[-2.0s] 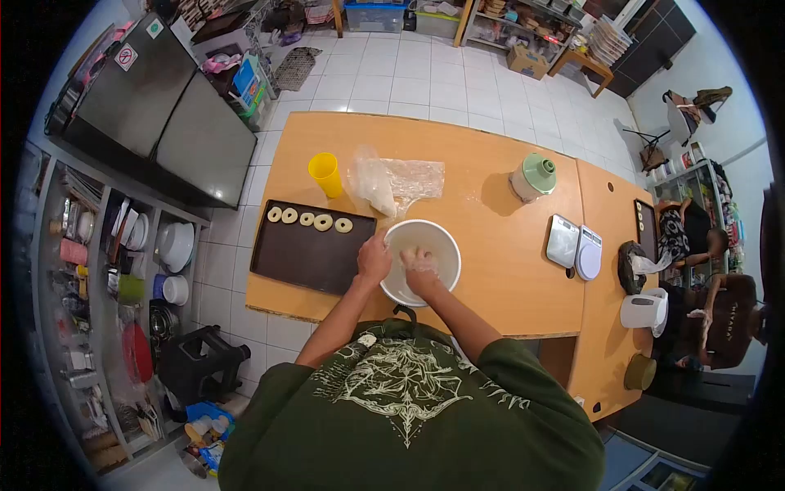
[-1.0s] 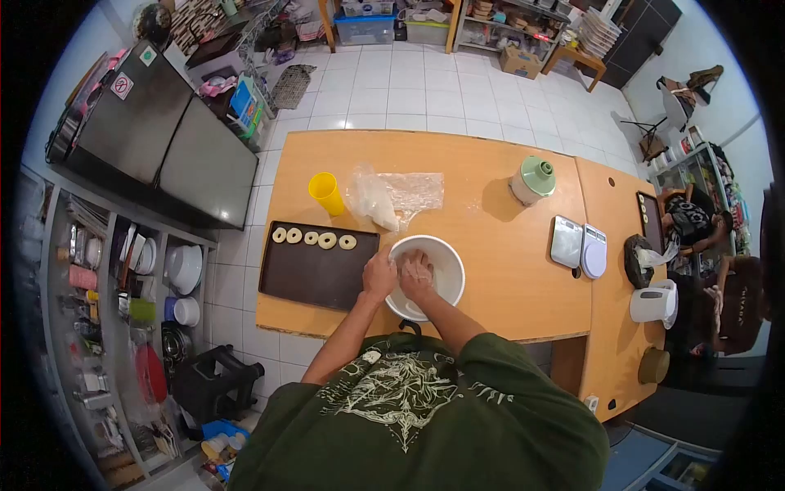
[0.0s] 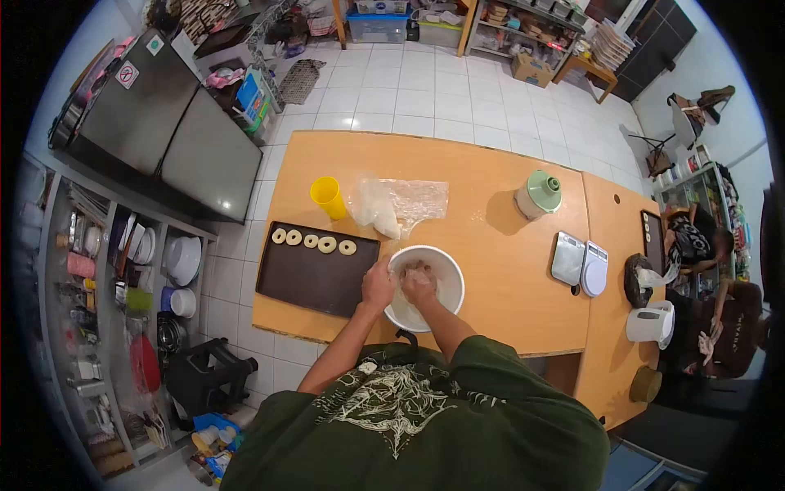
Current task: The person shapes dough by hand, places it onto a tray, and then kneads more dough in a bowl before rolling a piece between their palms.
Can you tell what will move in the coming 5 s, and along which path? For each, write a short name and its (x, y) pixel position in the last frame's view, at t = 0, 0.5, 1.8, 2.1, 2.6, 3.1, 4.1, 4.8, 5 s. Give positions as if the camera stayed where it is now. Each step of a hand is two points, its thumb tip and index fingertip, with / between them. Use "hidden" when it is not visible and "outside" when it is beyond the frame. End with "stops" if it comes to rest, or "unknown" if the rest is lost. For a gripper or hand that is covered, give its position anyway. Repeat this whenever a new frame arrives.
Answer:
right hand: (404, 269)/(411, 265) (407, 275)/(413, 266) (399, 302)/(399, 268) (409, 302)/(406, 282) (407, 305)/(403, 279) (407, 299)/(404, 280) (407, 297)/(410, 290) stops

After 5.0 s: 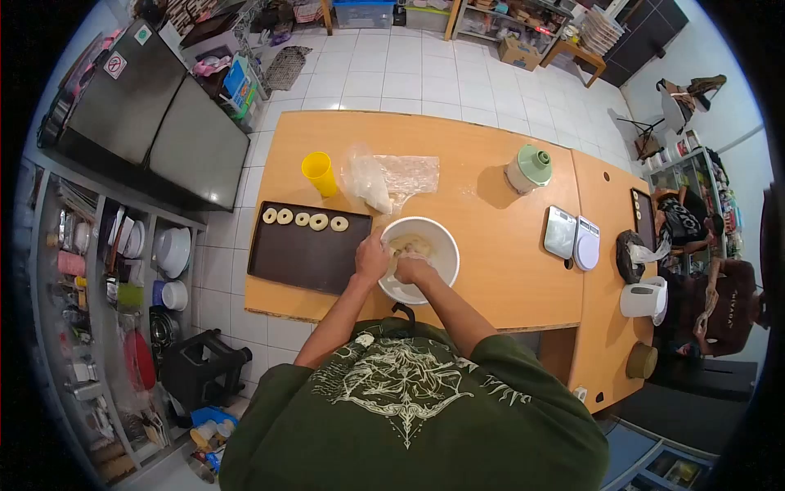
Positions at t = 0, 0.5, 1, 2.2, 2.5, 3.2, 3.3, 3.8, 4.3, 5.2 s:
right hand: (401, 271)/(401, 262) (394, 266)/(395, 254) (404, 274)/(407, 261) (404, 265)/(409, 261) (405, 277)/(407, 264) (405, 256)/(406, 248) (412, 250)/(413, 239) (395, 241)/(395, 250) (403, 234)/(397, 243) (410, 237)/(410, 244)

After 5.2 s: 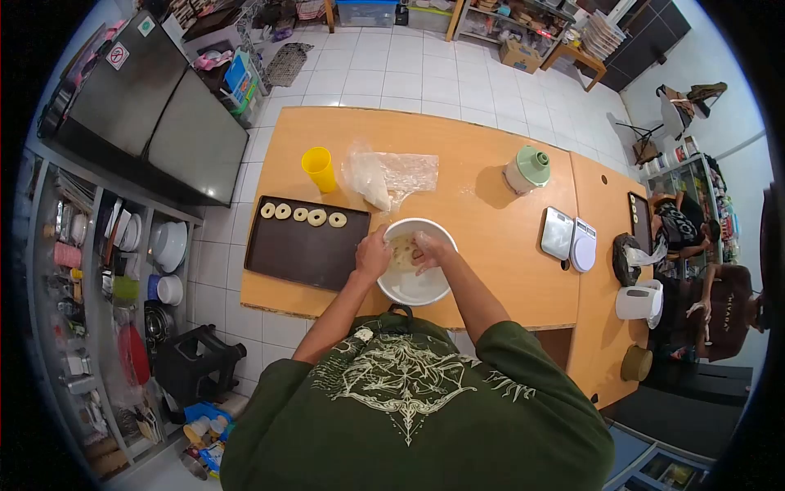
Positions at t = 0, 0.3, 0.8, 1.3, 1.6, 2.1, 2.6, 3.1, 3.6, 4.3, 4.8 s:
right hand: (409, 234)/(408, 241) (402, 260)/(404, 250) (418, 259)/(422, 255) (416, 253)/(418, 254) (418, 257)/(419, 253) (413, 261)/(417, 250) (418, 267)/(413, 260) (428, 275)/(426, 269) (416, 266)/(414, 253) (433, 241)/(430, 246) (428, 249)/(423, 247)

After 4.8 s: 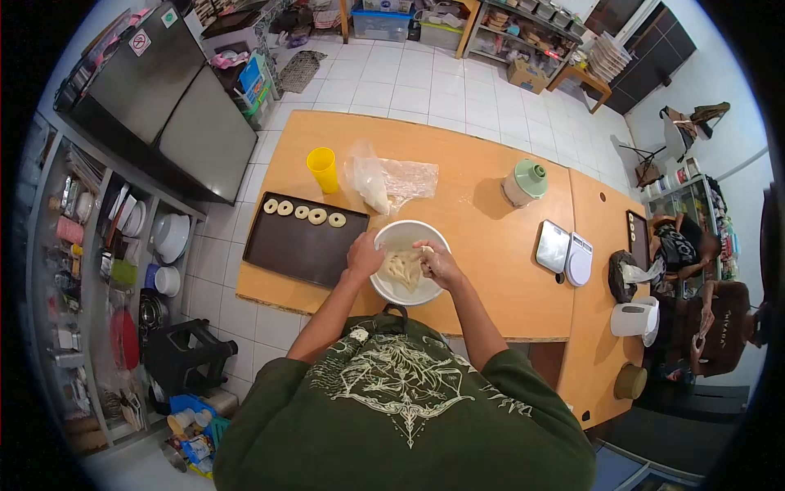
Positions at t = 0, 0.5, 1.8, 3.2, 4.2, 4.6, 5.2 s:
left hand: (383, 243)/(380, 232) (379, 241)/(377, 234) (380, 242)/(376, 232) (402, 196)/(426, 172) (389, 208)/(425, 180) (404, 242)/(428, 202) (414, 218)/(441, 190)
right hand: (422, 249)/(417, 248) (407, 279)/(417, 275) (416, 248)/(416, 254) (437, 211)/(434, 187) (449, 224)/(436, 195) (459, 220)/(443, 196) (459, 235)/(450, 207)

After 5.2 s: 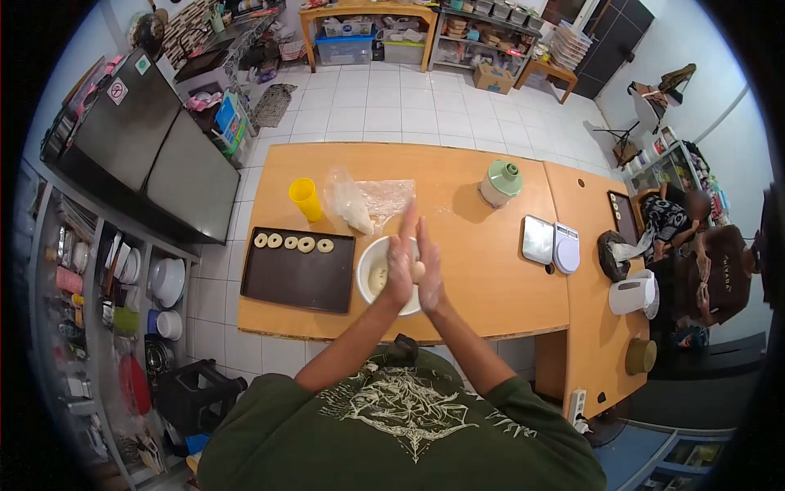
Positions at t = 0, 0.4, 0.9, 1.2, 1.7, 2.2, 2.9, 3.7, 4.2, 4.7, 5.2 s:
small dough ball: (417, 270) (420, 260) (431, 251) (420, 252) (422, 249) (419, 252) (428, 245) (423, 243) (418, 244) (423, 246) (417, 251)
right hand: (435, 241)/(425, 218) (429, 232)/(425, 209) (437, 219)/(430, 191) (435, 218)/(417, 199) (450, 200)/(434, 182) (446, 208)/(425, 189) (453, 206)/(434, 188) (441, 205)/(428, 184) (433, 207)/(419, 187) (447, 203)/(426, 186) (441, 208)/(420, 187)

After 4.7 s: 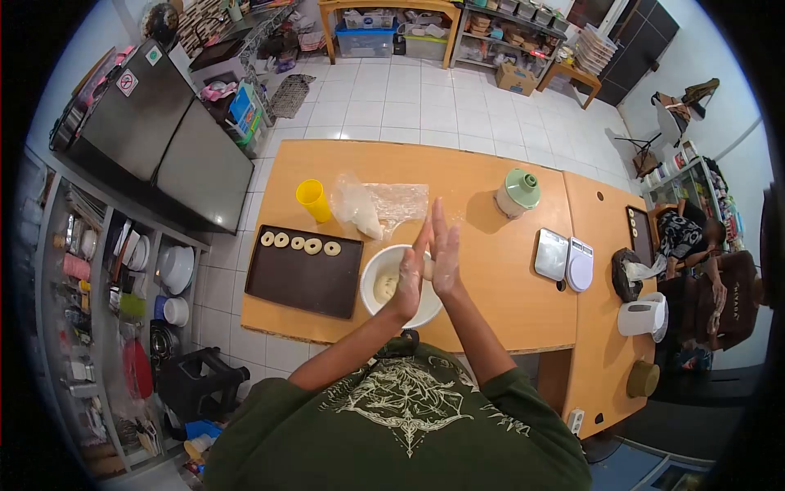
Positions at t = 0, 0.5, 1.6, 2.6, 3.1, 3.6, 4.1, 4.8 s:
small dough ball: (428, 268) (421, 273) (408, 268) (418, 267) (421, 268) (424, 275) (420, 274) (417, 271)
left hand: (406, 245)/(427, 219) (408, 255)/(417, 222) (377, 217)/(395, 200) (391, 232)/(412, 199) (390, 243)/(413, 208) (404, 289)/(419, 218) (416, 283)/(397, 215) (379, 241)/(404, 196)
right hand: (456, 223)/(437, 200) (450, 230)/(430, 202) (428, 248)/(413, 219) (435, 240)/(422, 209) (447, 226)/(428, 199) (466, 227)/(450, 196) (465, 240)/(447, 195) (441, 239)/(427, 205)

